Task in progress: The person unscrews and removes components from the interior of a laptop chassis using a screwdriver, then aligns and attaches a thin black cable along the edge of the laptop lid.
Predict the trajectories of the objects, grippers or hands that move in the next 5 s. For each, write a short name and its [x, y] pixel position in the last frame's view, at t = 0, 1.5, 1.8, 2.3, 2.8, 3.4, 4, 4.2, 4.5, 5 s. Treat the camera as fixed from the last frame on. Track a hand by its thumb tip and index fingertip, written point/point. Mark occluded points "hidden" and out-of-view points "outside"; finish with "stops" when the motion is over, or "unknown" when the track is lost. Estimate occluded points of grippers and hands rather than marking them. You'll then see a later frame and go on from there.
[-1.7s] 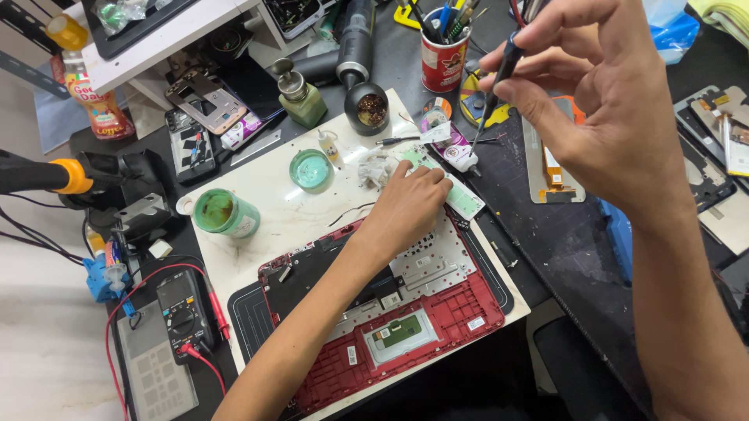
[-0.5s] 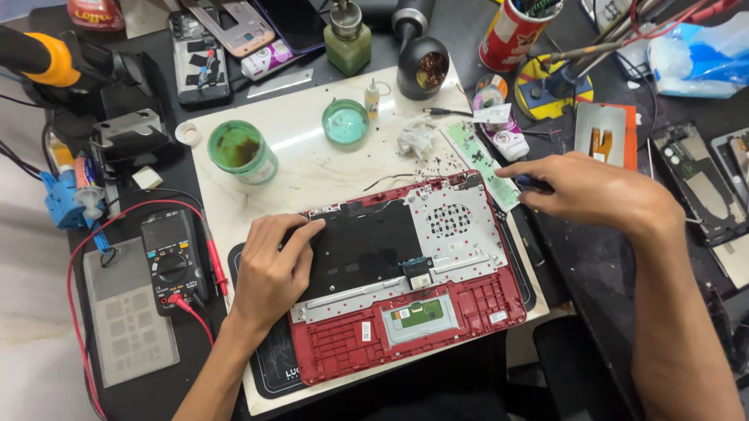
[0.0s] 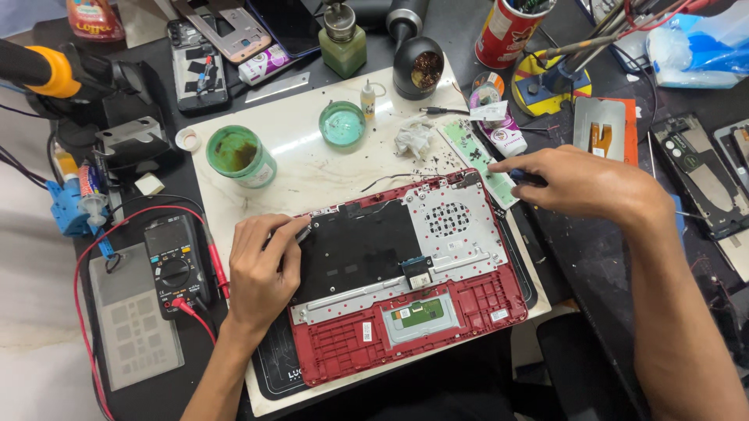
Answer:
blue-capped precision screwdriver: [527, 178] [254, 212] [249, 211] [234, 226] [229, 204] [234, 210] [226, 215] [221, 207] [246, 215] [245, 195]
left hand: [292, 236]/[302, 219] [248, 228]/[264, 215] [253, 228]/[268, 217] [265, 237]/[280, 226] [273, 230]/[270, 225] [279, 236]/[283, 220] [289, 242]/[271, 237] [278, 238]/[276, 234] [295, 243]/[262, 245] [285, 245]/[266, 237]
right hand: [514, 195]/[491, 170] [259, 215]/[264, 174] [255, 229]/[252, 187] [254, 220]/[249, 196] [237, 232]/[236, 179] [231, 217]/[194, 169] [234, 228]/[209, 201] [226, 223]/[203, 197] [239, 243]/[222, 216] [256, 198]/[237, 174]

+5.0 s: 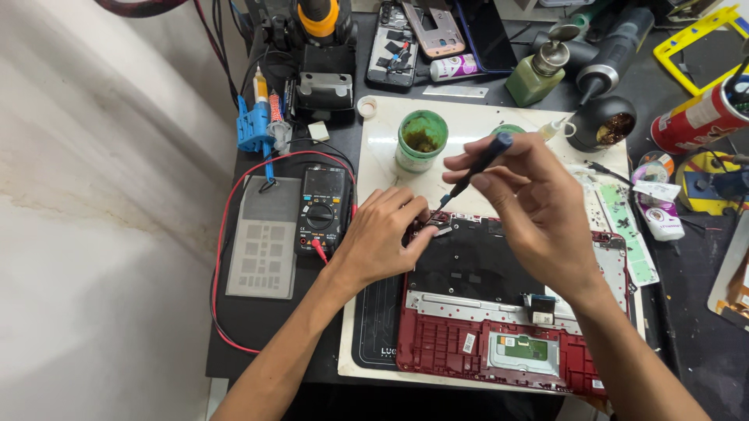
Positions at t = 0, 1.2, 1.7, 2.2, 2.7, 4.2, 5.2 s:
blue-capped precision screwdriver: [470, 174] outside outside outside outside [644, 359] [701, 344]
red laptop chassis: [513, 302] [513, 302] [513, 302] [513, 302] [513, 302] [510, 302] [534, 310]
left hand: [432, 231]/[420, 217] [567, 246]/[583, 238] [637, 248]/[657, 248] [615, 251]/[652, 252] [600, 251]/[645, 244] [446, 387]/[424, 310] [460, 384]/[417, 319]
right hand: [477, 180]/[475, 154] outside outside outside outside [617, 359]/[639, 343] [669, 344]/[660, 351]

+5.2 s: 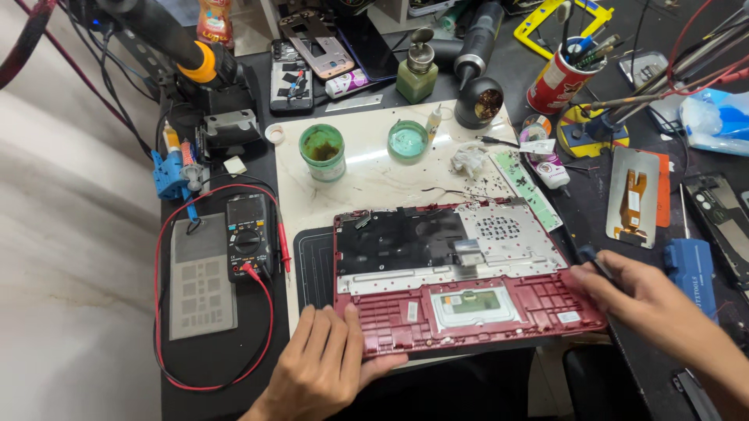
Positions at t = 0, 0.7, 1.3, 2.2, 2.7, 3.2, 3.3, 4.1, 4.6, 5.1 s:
blue-capped precision screwdriver: [600, 267] [574, 292] [566, 233] [527, 182] [519, 181] [531, 194] [547, 203] [561, 260] [579, 316] [559, 345]
red laptop chassis: [458, 276] [447, 280] [439, 278] [444, 271] [443, 277] [452, 280] [456, 282] [446, 281] [443, 281] [440, 285]
left hand: [398, 359]/[345, 310] [396, 367]/[353, 330] [392, 350]/[355, 317] [348, 224]/[349, 211] [325, 208]/[338, 204] [344, 213]/[354, 193] [358, 204]/[370, 185] [395, 182]/[410, 157] [340, 263]/[336, 248] [344, 281]/[336, 260]
right hand: [575, 274]/[575, 283] [555, 304]/[571, 302] [541, 244]/[555, 234] [523, 190]/[513, 188] [524, 192]/[508, 186] [540, 205]/[529, 199] [551, 213]/[546, 207] [555, 268]/[559, 257] [568, 321]/[564, 278] [544, 351]/[537, 321]

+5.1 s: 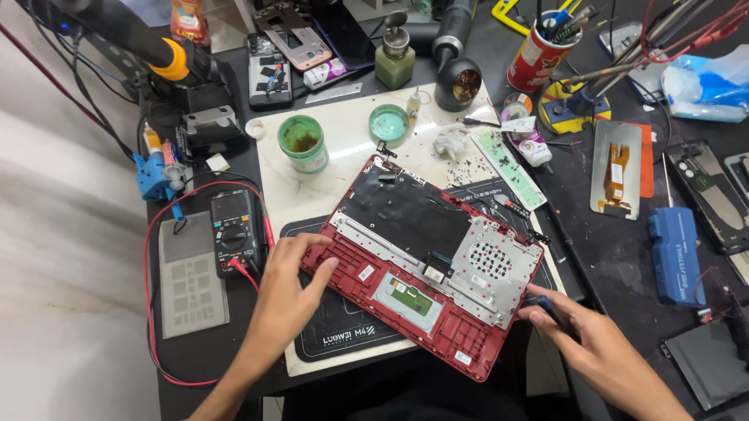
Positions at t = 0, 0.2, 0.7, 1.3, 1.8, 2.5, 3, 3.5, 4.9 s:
blue-capped precision screwdriver: [550, 310] [564, 316] [582, 317] [591, 322] [607, 295] [377, 210] [398, 159] [471, 120] [427, 210]
red laptop chassis: [429, 260] [431, 258] [424, 258] [415, 271] [368, 288] [366, 287] [358, 276] [385, 237] [408, 240]
left hand: [333, 262]/[324, 242] [315, 246]/[310, 221] [364, 279]/[375, 273] [358, 277]/[370, 267] [305, 285]/[315, 266] [308, 290]/[321, 271] [298, 291]/[313, 276] [306, 201]/[334, 206] [377, 217]/[377, 197]
right hand: [535, 317]/[528, 289] [540, 320]/[529, 288] [552, 324]/[538, 289] [561, 329]/[548, 309] [567, 298]/[560, 283] [395, 216]/[380, 183] [396, 175]/[400, 159] [474, 135]/[468, 121] [439, 217]/[475, 186]

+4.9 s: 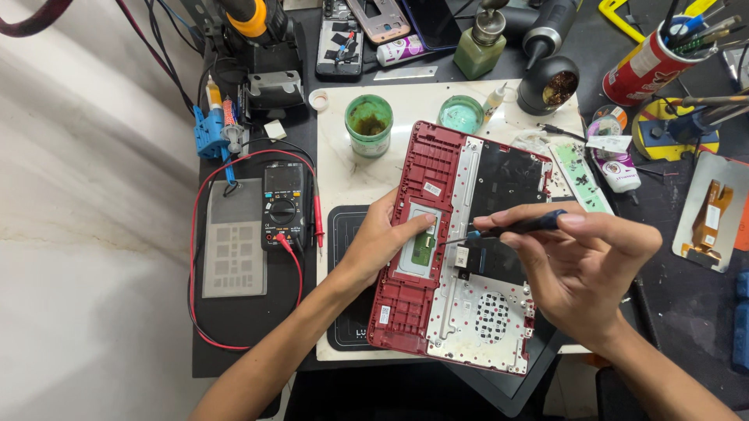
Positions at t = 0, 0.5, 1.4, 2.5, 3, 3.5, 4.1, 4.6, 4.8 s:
blue-capped precision screwdriver: [503, 229] [504, 243] [503, 237] [504, 237] [502, 240] [502, 242] [501, 234] [492, 234] [501, 246]
right hand: [513, 238]/[572, 216] [496, 246]/[577, 230] [516, 246]/[558, 221] [504, 266]/[547, 229] [500, 261]/[548, 234] [504, 260]/[551, 229] [498, 265]/[550, 225] [508, 256]/[539, 229] [498, 267]/[548, 238]

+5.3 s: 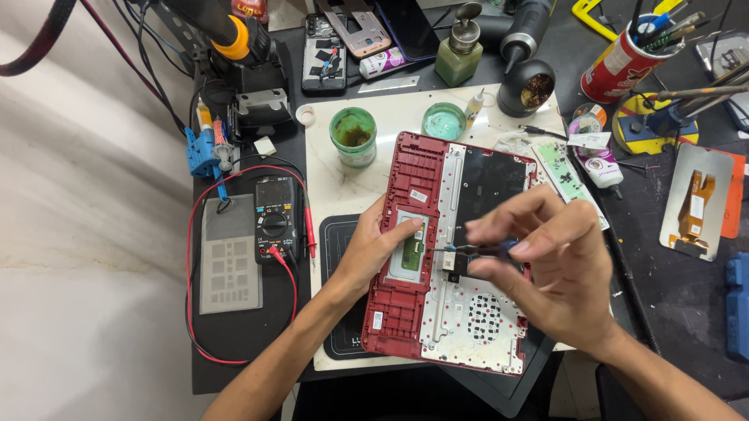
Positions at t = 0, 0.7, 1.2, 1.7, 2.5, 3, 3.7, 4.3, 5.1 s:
blue-capped precision screwdriver: [482, 249] [481, 240] [479, 245] [480, 223] [555, 178] [455, 224] [515, 197] [618, 187] [606, 187]
left hand: [420, 222]/[423, 197] [420, 222]/[424, 195] [419, 221]/[423, 196] [417, 225]/[387, 167] [428, 225]/[433, 233] [429, 229]/[437, 237] [419, 220]/[439, 226] stops
right hand: [481, 271]/[525, 242] [492, 252]/[524, 228] [485, 259]/[517, 232] [496, 233]/[527, 202] [560, 167]/[598, 133] [432, 243]/[444, 225] [507, 214]/[512, 200] [602, 205]/[603, 197] [596, 200]/[592, 194]

